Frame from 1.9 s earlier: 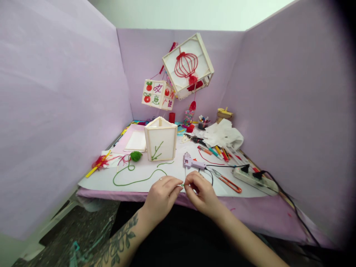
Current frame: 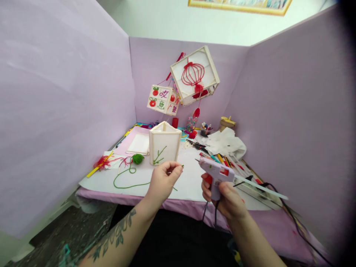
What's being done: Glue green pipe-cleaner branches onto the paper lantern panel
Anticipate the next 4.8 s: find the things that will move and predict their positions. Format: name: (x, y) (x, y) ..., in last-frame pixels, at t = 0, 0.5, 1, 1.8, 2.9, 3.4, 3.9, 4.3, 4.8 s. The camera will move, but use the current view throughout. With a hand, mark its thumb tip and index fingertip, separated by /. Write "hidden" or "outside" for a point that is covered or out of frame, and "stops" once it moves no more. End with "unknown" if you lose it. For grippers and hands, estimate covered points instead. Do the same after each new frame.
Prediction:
lilac hot glue gun: (216, 173) (209, 181) stops
left hand: (182, 167)/(181, 169) (181, 172)/(183, 175) (180, 174)/(182, 173) (180, 173)/(181, 177) stops
right hand: (221, 182)/(203, 176) (215, 190)/(198, 186) (213, 189)/(198, 191) (210, 188)/(198, 192) (210, 188)/(200, 198) stops

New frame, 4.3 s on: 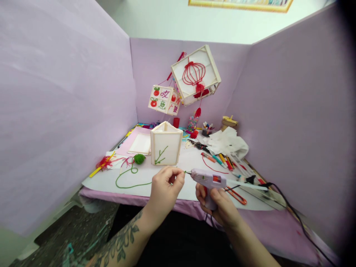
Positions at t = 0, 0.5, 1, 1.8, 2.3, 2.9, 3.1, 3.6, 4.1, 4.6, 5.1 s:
lilac hot glue gun: (208, 179) (209, 180) (209, 180) (201, 171) (199, 169) stops
small green yarn leaf: (186, 172) (186, 172) (186, 175) (171, 167) (186, 181) (195, 195) (196, 198) (198, 200) stops
left hand: (182, 173)/(184, 177) (183, 173)/(183, 178) (186, 175)/(184, 181) (172, 166)/(170, 170) (187, 180)/(183, 184) (195, 194)/(191, 200) (196, 197)/(192, 204) (198, 200)/(194, 208) stops
right hand: (214, 189)/(204, 198) (213, 189)/(202, 197) (212, 188)/(202, 198) (202, 179)/(203, 167) (198, 178)/(194, 173) (200, 194)/(199, 191) (200, 196)/(198, 195) (202, 198)/(200, 199) (203, 199)/(201, 201) stops

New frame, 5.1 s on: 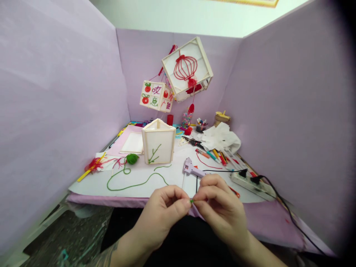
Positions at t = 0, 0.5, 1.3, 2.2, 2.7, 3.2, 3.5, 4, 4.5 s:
triangular paper lantern with wooden frame: (159, 143) (159, 143) (159, 143) (167, 138) (180, 160) (181, 174) stops
small green yarn leaf: (191, 201) (190, 200) (149, 179) hidden hidden hidden hidden hidden hidden
left hand: (192, 201)/(188, 208) (191, 199)/(186, 206) (150, 177)/(147, 182) (140, 164)/(145, 163) (155, 179)/(167, 187) (158, 201)/(175, 213) (153, 203)/(169, 212) (162, 205)/(162, 204) (165, 199)/(166, 200)

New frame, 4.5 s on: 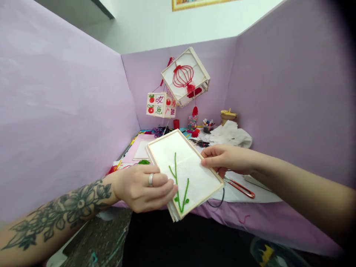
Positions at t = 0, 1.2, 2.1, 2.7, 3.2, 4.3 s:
triangular paper lantern with wooden frame: (184, 173) (183, 167) (183, 168) (183, 169) (181, 142) (182, 164)
small green yarn leaf: hidden (173, 184) (173, 185) (174, 186) (169, 156) hidden
left hand: (169, 195)/(171, 196) (169, 226)/(172, 183) (176, 223)/(175, 191) (161, 185)/(161, 182) (149, 169)/(144, 170) (147, 157)/(155, 154)
right hand: (197, 168)/(205, 166) (197, 164)/(202, 164) (196, 165)/(203, 165) (196, 165)/(203, 165) (193, 153)/(193, 152) (183, 206)/(187, 206)

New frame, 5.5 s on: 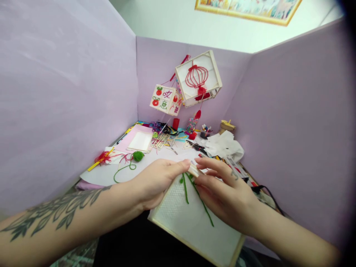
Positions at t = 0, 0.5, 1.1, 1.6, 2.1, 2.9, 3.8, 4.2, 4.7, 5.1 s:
triangular paper lantern with wooden frame: (198, 215) (195, 217) (195, 218) (195, 217) (195, 218) (194, 219) (189, 178) (179, 144) (182, 125) (174, 119)
left hand: (193, 163)/(201, 174) (194, 166)/(196, 179) (195, 167)/(196, 180) (195, 167)/(197, 181) (194, 168)/(196, 182) (190, 168)/(195, 181) (156, 150)/(164, 148) (153, 150)/(156, 142) (159, 145)/(161, 143) (158, 129)/(160, 131)
right hand: (202, 185)/(193, 184) (200, 186)/(194, 186) (199, 185)/(195, 188) (202, 187)/(195, 188) (199, 187)/(195, 190) (214, 195)/(204, 188) unknown

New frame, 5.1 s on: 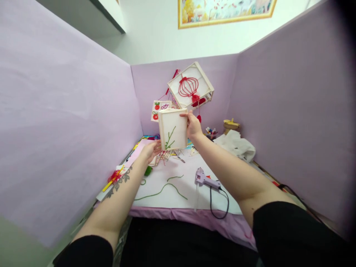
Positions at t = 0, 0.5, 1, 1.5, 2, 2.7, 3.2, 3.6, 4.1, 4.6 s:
triangular paper lantern with wooden frame: (173, 130) (170, 154) (170, 154) (166, 155) stops
left hand: (161, 142)/(163, 143) (159, 161)/(161, 163) (160, 160)/(161, 159) (185, 183)/(188, 172) (183, 183)/(186, 187) (183, 187)/(184, 196) (186, 188)/(184, 198) (193, 193)/(191, 205) (188, 194)/(189, 196) (191, 194)/(190, 196)
right hand: (189, 112)/(181, 117) (183, 137)/(178, 139) (186, 138)/(184, 147) (197, 177)/(192, 178) (195, 187)/(187, 185) (194, 188)/(188, 195) (195, 187)/(189, 193) (196, 187)/(192, 196) (197, 188)/(192, 194) (191, 192)/(190, 195)

